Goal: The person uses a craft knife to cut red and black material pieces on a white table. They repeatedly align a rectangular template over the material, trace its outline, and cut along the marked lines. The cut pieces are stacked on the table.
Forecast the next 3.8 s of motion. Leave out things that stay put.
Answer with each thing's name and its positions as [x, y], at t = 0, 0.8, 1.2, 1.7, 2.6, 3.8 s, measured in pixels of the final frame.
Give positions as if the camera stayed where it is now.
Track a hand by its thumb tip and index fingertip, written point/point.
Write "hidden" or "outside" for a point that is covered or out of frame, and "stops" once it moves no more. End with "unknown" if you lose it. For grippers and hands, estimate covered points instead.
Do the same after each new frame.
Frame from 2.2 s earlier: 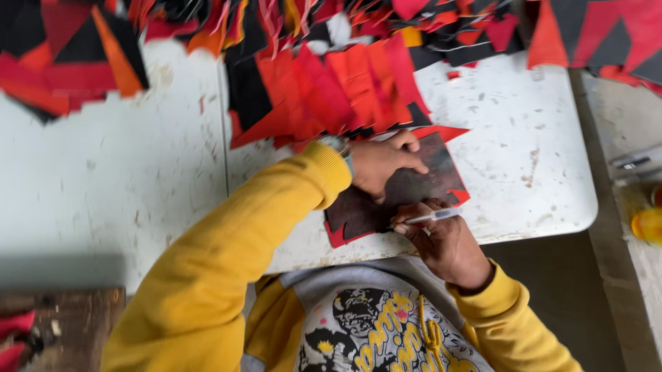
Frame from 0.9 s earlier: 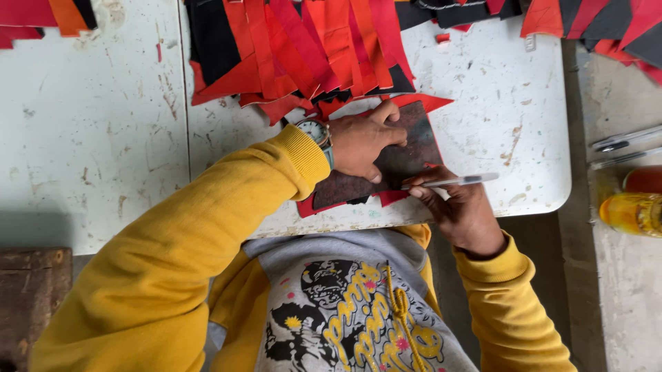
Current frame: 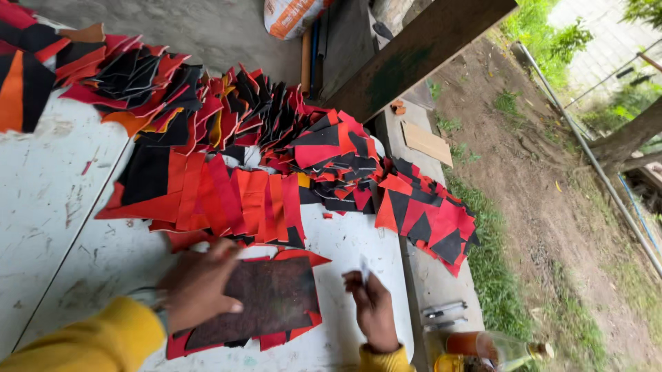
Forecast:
dark brown rectangular template: [257, 300] [251, 283] [267, 291] [251, 185] [245, 185] [245, 185]
clear ballpoint pen: [365, 274] [353, 245] [354, 258] [381, 270] [388, 300] [472, 263]
red and black patchwork panel: [253, 306] [252, 291] [271, 294] [291, 298] [331, 281] [440, 208]
left hand: [234, 310]/[238, 250] [200, 252]/[196, 228] [211, 298]/[221, 248] [204, 176]/[194, 151] [302, 258]/[303, 249] [403, 234]/[412, 197]
right hand: [356, 283]/[347, 274] [337, 269]/[338, 263] [339, 274]/[338, 272] [367, 283]/[369, 275] [365, 300]/[370, 290] [465, 252]/[459, 248]

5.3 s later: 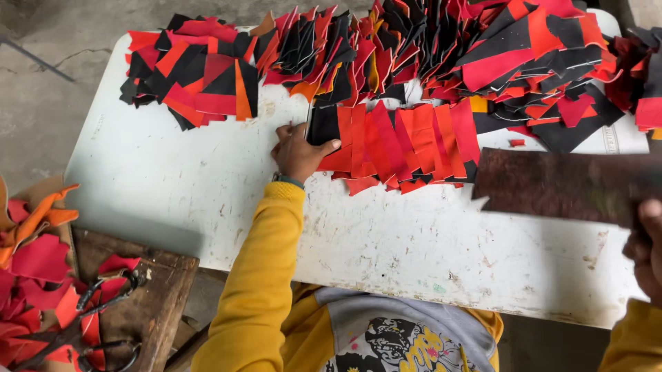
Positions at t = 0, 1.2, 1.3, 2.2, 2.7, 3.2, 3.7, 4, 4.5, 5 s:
dark brown rectangular template: [569, 188] [570, 168] [565, 168] [564, 173] [564, 173] [564, 173] [563, 170] [558, 167] [560, 171] [589, 156]
clear ballpoint pen: hidden [507, 162] [502, 167] [497, 194] stops
red and black patchwork panel with pointed corner: [391, 139] [401, 138] [400, 139] [424, 210] [415, 229] [441, 231] [440, 238] [443, 239] [439, 240] [446, 237]
left hand: [336, 140]/[302, 122] [347, 120]/[315, 100] [360, 126]/[312, 99] [429, 177]/[428, 162] [412, 176]/[408, 175] [381, 201]/[377, 186] [378, 209]/[383, 197] stops
right hand: [638, 199]/[621, 202] [518, 179]/[517, 163] [511, 179]/[511, 165] [442, 219]/[407, 199] [439, 240]/[457, 233] [487, 244]/[513, 231] [569, 182]/[600, 119] [565, 189]/[577, 119] [565, 192]/[587, 125] [601, 166]/[637, 138]

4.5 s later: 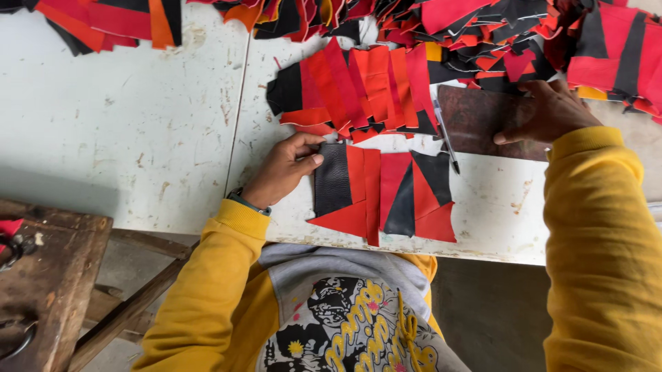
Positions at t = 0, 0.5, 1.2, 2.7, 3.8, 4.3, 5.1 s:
dark brown rectangular template: [494, 123] [519, 111] [578, 77] [541, 166] [387, 202] [384, 202] [390, 200]
red and black patchwork panel with pointed corner: [381, 193] [382, 191] [382, 193] [373, 217] [384, 201] stops
left hand: [320, 160]/[325, 146] [323, 162]/[324, 141] [324, 171]/[323, 144] [328, 272]/[322, 209] [327, 234]/[334, 184] [322, 196]/[324, 163] [322, 196]/[325, 168]
right hand: [495, 145]/[521, 81] [526, 122]/[557, 97] [593, 122]/[619, 118] [595, 181]/[601, 161] [444, 241]/[446, 225] [434, 245]/[443, 224] [453, 248]/[454, 227]

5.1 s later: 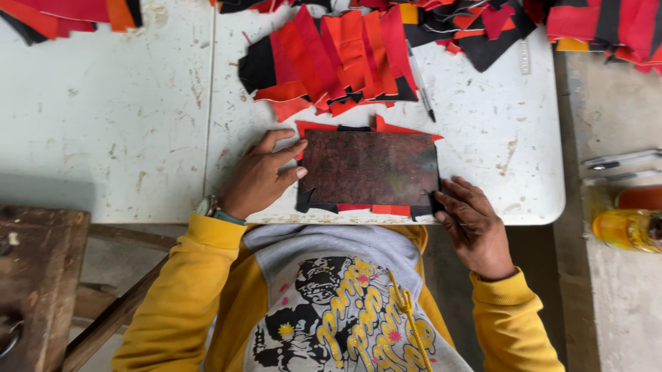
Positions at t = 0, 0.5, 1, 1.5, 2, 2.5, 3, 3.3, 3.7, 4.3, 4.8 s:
left hand: [303, 172]/[304, 144] [306, 171]/[305, 139] [311, 182]/[303, 139] [312, 184]/[302, 141] [307, 166]/[302, 139] [309, 181]/[301, 142] [306, 172]/[303, 146] [309, 181]/[303, 144] [314, 178]/[361, 163] [364, 173]/[409, 164] [350, 187]/[340, 140]
right hand: [438, 214]/[438, 193] [438, 208]/[437, 182] [442, 208]/[441, 184] [441, 209]/[429, 179] [429, 201]/[428, 179] [427, 197]/[429, 176] [428, 192]/[431, 175] [429, 190]/[431, 174] [437, 204]/[441, 186] stops

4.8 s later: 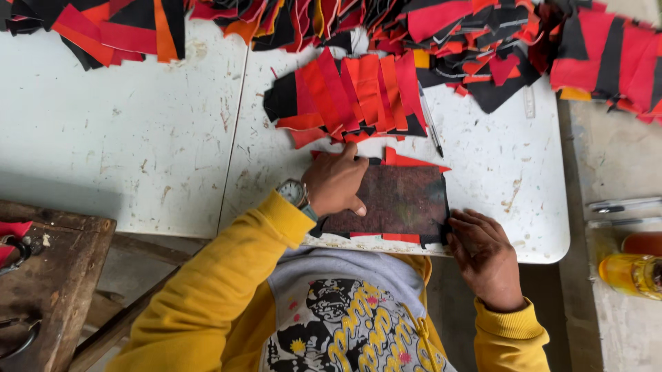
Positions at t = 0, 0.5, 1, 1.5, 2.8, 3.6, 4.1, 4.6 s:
dark brown rectangular template: [383, 199] [337, 96] [306, 88] stops
red and black patchwork panel with pointed corner: [383, 200] [383, 200] [383, 200] [383, 209] [370, 228] [363, 241] stops
left hand: [361, 214]/[354, 170] [312, 85]/[311, 69] [337, 173]/[331, 151] [374, 203]/[385, 176] [388, 219]/[413, 198] [371, 224]/[394, 203] [372, 218]/[367, 203] [372, 224]/[370, 212]
right hand: [451, 236]/[452, 219] [449, 236]/[451, 218] [451, 238]/[451, 220] [453, 237]/[464, 210] [404, 218]/[394, 203] [394, 231]/[402, 233] [389, 219]/[402, 222] [393, 217]/[402, 219]

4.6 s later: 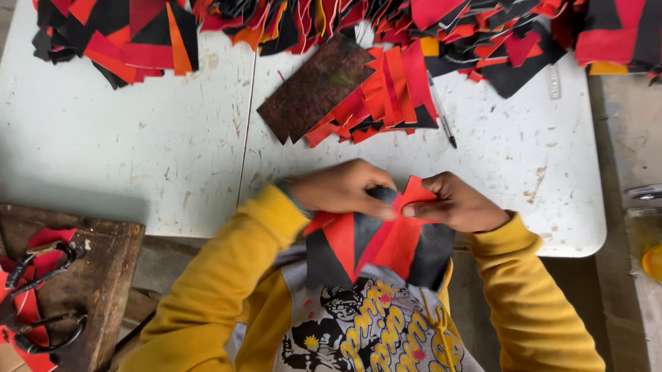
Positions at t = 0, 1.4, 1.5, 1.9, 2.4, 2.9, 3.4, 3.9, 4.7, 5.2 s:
red and black patchwork panel with pointed corner: [383, 236] [427, 123] [416, 119] [417, 138] [413, 146] [397, 195] [398, 194] [403, 181] [438, 148] [492, 99]
left hand: [384, 221]/[383, 208] [391, 131]/[380, 95] [381, 129]/[371, 96] [398, 147]/[386, 119] [385, 189]/[386, 155] [391, 206]/[421, 162] [400, 185]/[406, 165] [402, 158]/[387, 155] [443, 116]/[429, 105] [400, 202]/[395, 187]
right hand: [407, 212]/[417, 214] [406, 173]/[415, 147] [417, 188]/[411, 154] [417, 156]/[433, 127] [433, 170]/[446, 133] [411, 196]/[412, 160] [411, 183]/[410, 174] [422, 163]/[421, 149] [476, 130]/[489, 106] [519, 121]/[536, 83]

